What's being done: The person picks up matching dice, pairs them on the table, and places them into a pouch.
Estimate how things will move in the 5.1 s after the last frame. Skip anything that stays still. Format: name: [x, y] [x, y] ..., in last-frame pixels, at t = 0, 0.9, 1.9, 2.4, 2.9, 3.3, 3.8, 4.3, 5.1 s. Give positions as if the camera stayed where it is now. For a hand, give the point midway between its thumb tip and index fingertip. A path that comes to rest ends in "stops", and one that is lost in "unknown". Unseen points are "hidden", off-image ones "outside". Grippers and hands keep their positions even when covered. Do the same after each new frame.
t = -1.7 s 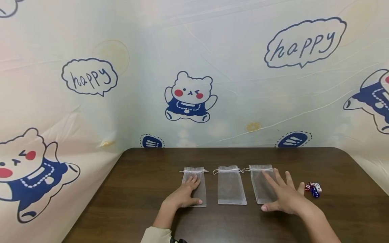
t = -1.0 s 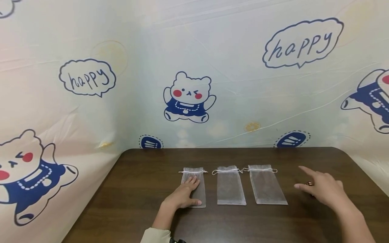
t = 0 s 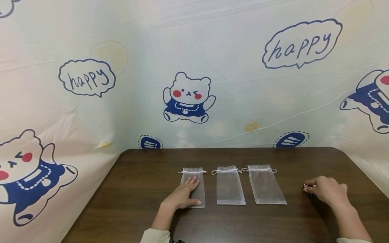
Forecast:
red die: [305, 187] [293, 178] [234, 205] [231, 215] stops
right hand: [299, 186] [288, 178] [227, 207] [224, 217] [225, 219] [230, 210] [249, 192] [275, 180] [302, 182]

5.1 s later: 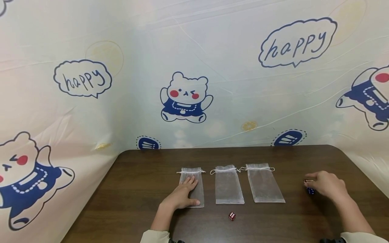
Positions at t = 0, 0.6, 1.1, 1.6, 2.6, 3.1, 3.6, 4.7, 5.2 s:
red die: [307, 182] [306, 183] [305, 182] [296, 177] [272, 178] [258, 186] [246, 204] [242, 218] [243, 219]
right hand: [299, 180] [299, 183] [298, 182] [289, 178] [265, 180] [251, 187] [239, 206] [235, 222] [237, 217]

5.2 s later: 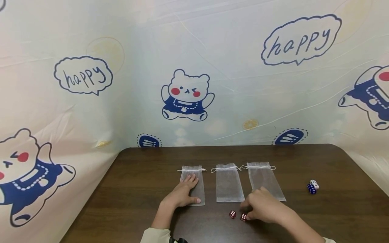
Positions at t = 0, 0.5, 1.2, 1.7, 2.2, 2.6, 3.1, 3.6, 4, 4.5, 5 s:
sheer white drawstring pouch: [193, 186] [195, 186] [194, 183] [194, 175] [210, 178] [226, 184] [229, 188] [234, 184] [235, 178] [231, 189] [232, 191]
left hand: [194, 190] [195, 192] [193, 185] [191, 174] [207, 179] [219, 184] [230, 196] [230, 197] [222, 179] [216, 179] [221, 185]
right hand: [238, 215] [237, 210] [236, 205] [233, 198] [232, 185] [233, 180] [232, 180] [237, 172] [241, 172] [233, 186] [235, 188]

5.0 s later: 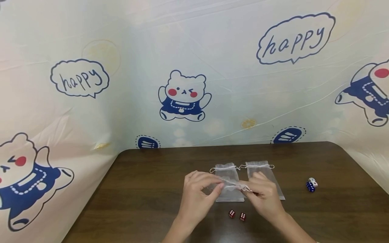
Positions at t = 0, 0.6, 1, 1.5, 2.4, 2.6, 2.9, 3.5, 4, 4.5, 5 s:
red die: [243, 217] [243, 217] [243, 217] [243, 217] [242, 216] [242, 216] [242, 212] [244, 192] [248, 167] [238, 171] [229, 181]
right hand: [233, 187] [233, 184] [231, 193] [233, 205] [238, 220] [238, 220] [238, 217] [239, 193] [243, 171] [234, 173] [227, 177]

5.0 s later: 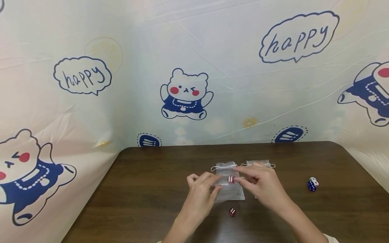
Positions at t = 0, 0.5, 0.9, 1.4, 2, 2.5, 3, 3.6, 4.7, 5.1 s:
red die: [233, 212] [233, 212] [233, 212] [233, 212] [232, 212] [232, 213] [234, 215] [243, 175] [233, 170] [227, 177]
red die: [231, 180] [224, 193] [220, 193] [218, 190] [219, 193] [221, 194] [221, 194] [221, 195] [224, 195] [225, 196]
right hand: [229, 176] [232, 176] [235, 182] [228, 203] [226, 214] [226, 215] [228, 218] [235, 177] [226, 171] [220, 178]

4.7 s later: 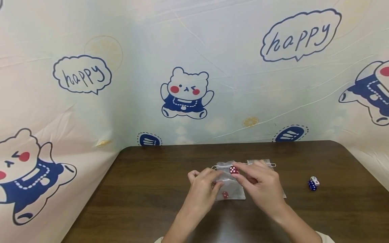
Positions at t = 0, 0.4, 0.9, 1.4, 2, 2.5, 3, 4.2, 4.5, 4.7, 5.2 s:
red die: [234, 169] [228, 176] [223, 195] [229, 198] [228, 199] [238, 198] [243, 196] [243, 192] [240, 190] [235, 189] [231, 188]
red die: [225, 195] [226, 195] [220, 197] [225, 199] [223, 199] [234, 199] [238, 198] [238, 194] [235, 192] [230, 189] [226, 187]
sheer white drawstring pouch: [228, 189] [228, 190] [227, 189] [229, 191] [229, 191] [230, 189] [232, 188] [234, 183] [231, 181] [227, 178] [224, 177]
left hand: [219, 179] [220, 180] [219, 180] [219, 179] [219, 179] [219, 180] [218, 179] [209, 177] [204, 174] [198, 170] [189, 169]
right hand: [227, 171] [221, 178] [225, 172] [236, 169] [237, 185] [243, 178] [246, 174] [260, 166] [262, 165] [262, 165] [258, 164]

